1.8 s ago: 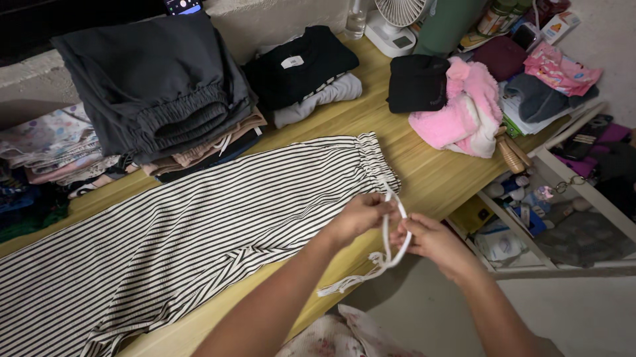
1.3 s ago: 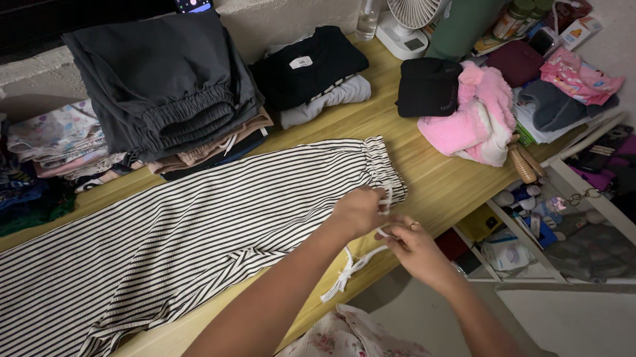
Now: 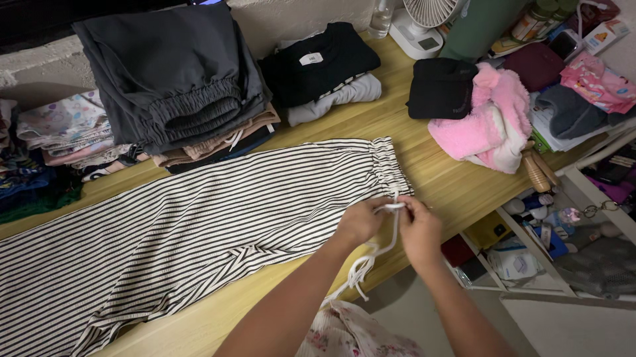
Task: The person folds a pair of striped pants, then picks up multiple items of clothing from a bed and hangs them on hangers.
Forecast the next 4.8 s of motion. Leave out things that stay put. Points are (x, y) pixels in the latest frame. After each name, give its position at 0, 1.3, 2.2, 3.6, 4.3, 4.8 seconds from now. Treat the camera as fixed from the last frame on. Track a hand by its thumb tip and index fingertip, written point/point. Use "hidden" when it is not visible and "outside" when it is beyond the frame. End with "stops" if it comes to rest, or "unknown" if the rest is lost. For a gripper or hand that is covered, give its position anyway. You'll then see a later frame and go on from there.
black-and-white striped pants: (189, 236) (195, 232) (211, 226) stops
left hand: (387, 211)/(391, 204) (380, 204)/(373, 203) (396, 197)/(395, 198) (407, 195)/(410, 183) (410, 196)/(409, 190) (414, 195)/(408, 189)
right hand: (402, 207)/(402, 199) (397, 238)/(408, 215) (418, 230)/(421, 225) (417, 185)/(416, 185) (419, 185)/(419, 181) (418, 197)/(413, 183)

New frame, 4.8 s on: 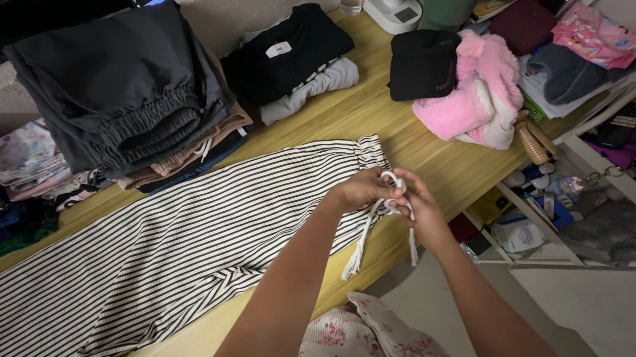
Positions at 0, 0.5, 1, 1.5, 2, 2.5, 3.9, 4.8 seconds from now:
black-and-white striped pants: (184, 248) (183, 250) (182, 253) (183, 256) (192, 246) (190, 242) (174, 261) (186, 253)
left hand: (400, 189)/(395, 180) (397, 202)/(407, 188) (394, 193)/(392, 181) (388, 173)/(391, 178) (356, 156)/(361, 159) (379, 155)/(369, 141) (355, 197)/(371, 185) (198, 237)/(194, 212)
right hand: (404, 189)/(399, 175) (419, 177)/(410, 182) (409, 202)/(407, 184) (400, 198)/(394, 195) (422, 243)/(422, 243) (412, 212)/(414, 216) (386, 178)/(373, 165) (312, 208)/(303, 181)

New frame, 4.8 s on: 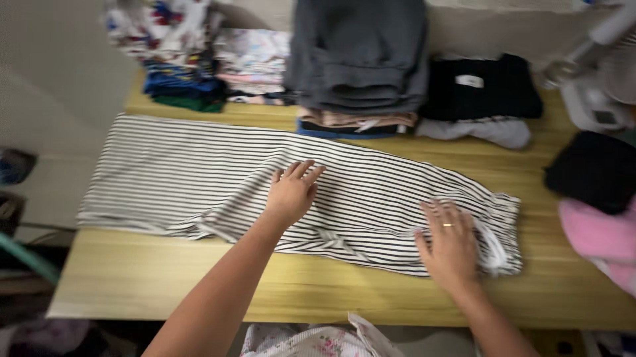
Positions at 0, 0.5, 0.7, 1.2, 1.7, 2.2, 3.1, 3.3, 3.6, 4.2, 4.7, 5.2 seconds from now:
black-and-white striped pants: (298, 193) (298, 193) (294, 186) (285, 177) (264, 183) (229, 181) (251, 189) (285, 191) (329, 196) (354, 210) (362, 212) (352, 208)
left hand: (313, 188)/(323, 167) (212, 201)/(207, 179) (208, 200)/(211, 179) (134, 184)/(126, 166) (110, 179)/(98, 183) (66, 187)/(55, 168) (272, 206)/(294, 181) (323, 224)/(354, 198) (414, 246)/(456, 232) (406, 233)/(415, 204) (357, 215)/(359, 190) (332, 210)/(332, 184)
right hand: (418, 231)/(426, 205) (293, 252)/(293, 222) (322, 248)/(319, 218) (232, 249)/(223, 203) (220, 234)/(197, 215) (165, 241)/(166, 212) (289, 148)/(292, 152) (345, 162)/(346, 173) (428, 175)/(422, 184) (464, 200)/(461, 191) (476, 198)/(492, 181) (400, 207)/(411, 180)

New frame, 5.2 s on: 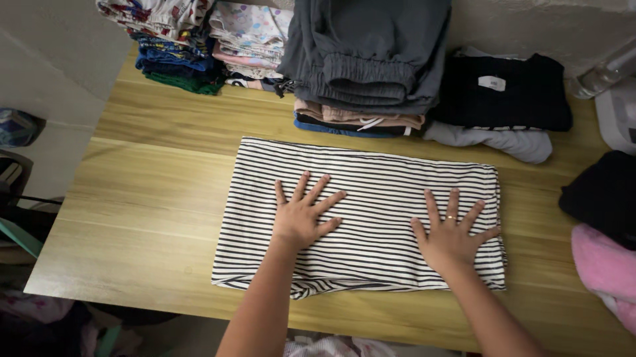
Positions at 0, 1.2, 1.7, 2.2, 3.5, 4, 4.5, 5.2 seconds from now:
black-and-white striped pants: (363, 218) (312, 206) (306, 205) (309, 205) (315, 203) (280, 213) (296, 201) (329, 218)
left hand: (341, 221)/(343, 192) (230, 260)/(251, 244) (213, 253)/(235, 251) (207, 263)/(238, 255) (203, 213)/(181, 190) (199, 196)/(192, 157) (313, 220)/(304, 166) (392, 238)/(383, 205)
right hand: (414, 220)/(430, 192) (262, 287)/(259, 267) (274, 244)/(278, 236) (247, 275)/(258, 257) (249, 249)/(250, 217) (218, 255)/(219, 218) (369, 220)/(381, 193) (419, 212)/(412, 202)

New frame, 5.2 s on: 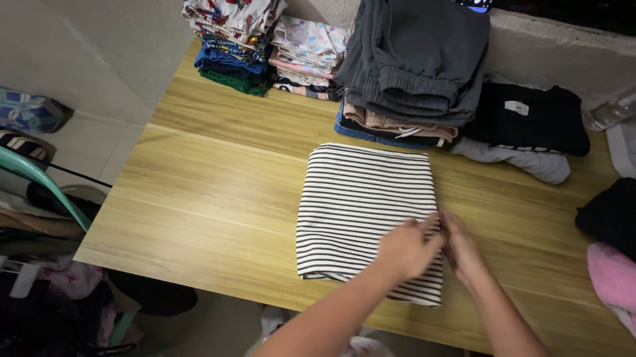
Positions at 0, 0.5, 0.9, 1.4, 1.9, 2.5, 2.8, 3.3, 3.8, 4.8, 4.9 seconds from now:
black-and-white striped pants: (368, 218) (366, 225) (390, 228) (493, 272) (371, 244) (318, 231) (338, 231) (433, 224) (464, 221) (455, 241) (455, 241)
folded black shirt with white label: (527, 119) (527, 119) (527, 119) (527, 119) (527, 119) (527, 119) (527, 119) (527, 119) (533, 118) (503, 195) (498, 193)
left hand: (439, 238)/(427, 208) (372, 229)/(354, 188) (394, 234)/(382, 201) (458, 196)/(478, 216) (346, 212)/(323, 183) (313, 189)/(313, 162) (341, 181)/(354, 161) (433, 184)/(449, 167) (453, 183)/(468, 163) (480, 194)/(462, 161) (484, 193)/(468, 158)
right hand: (452, 220)/(442, 211) (398, 221)/(401, 224) (431, 221)/(417, 225) (503, 216)/(565, 179) (350, 222)/(355, 191) (379, 225)/(396, 204) (401, 242)/(415, 243) (492, 186)/(508, 170) (490, 152)/(500, 119) (529, 215)/(558, 216) (525, 216)/(538, 223)

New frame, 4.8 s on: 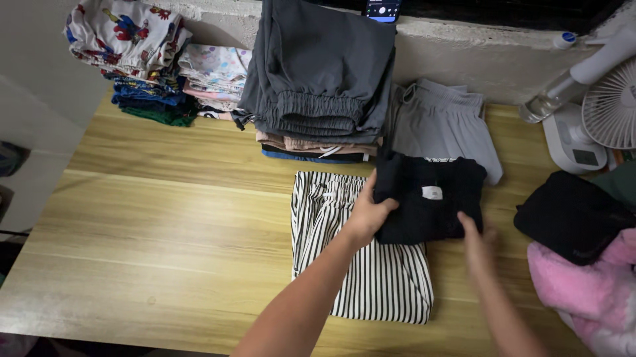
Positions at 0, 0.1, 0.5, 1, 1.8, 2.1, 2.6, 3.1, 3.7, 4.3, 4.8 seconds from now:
black-and-white striped pants: (358, 253) (358, 253) (358, 253) (358, 253) (446, 201) (480, 126) (448, 82) (458, 74) (458, 74) hidden hidden
folded black shirt with white label: (429, 199) (426, 197) (381, 212) (354, 256) (453, 205) (479, 137) (446, 132) (450, 120) (450, 120) hidden hidden
left hand: (396, 203)/(380, 168) (397, 202)/(383, 165) (329, 209)/(330, 171) (313, 240)/(279, 217) (407, 185)/(381, 163) (436, 121)/(406, 79) (409, 134)/(407, 111) (417, 145)/(421, 113) (204, 253)/(194, 221) outside outside
right hand: (459, 217)/(491, 215) (460, 218)/(478, 223) (452, 235)/(454, 230) (404, 264)/(436, 264) (488, 214)/(504, 196) (511, 145)/(526, 127) (475, 139)/(498, 121) (417, 153)/(428, 123) (257, 250)/(256, 217) outside/(6, 356) outside

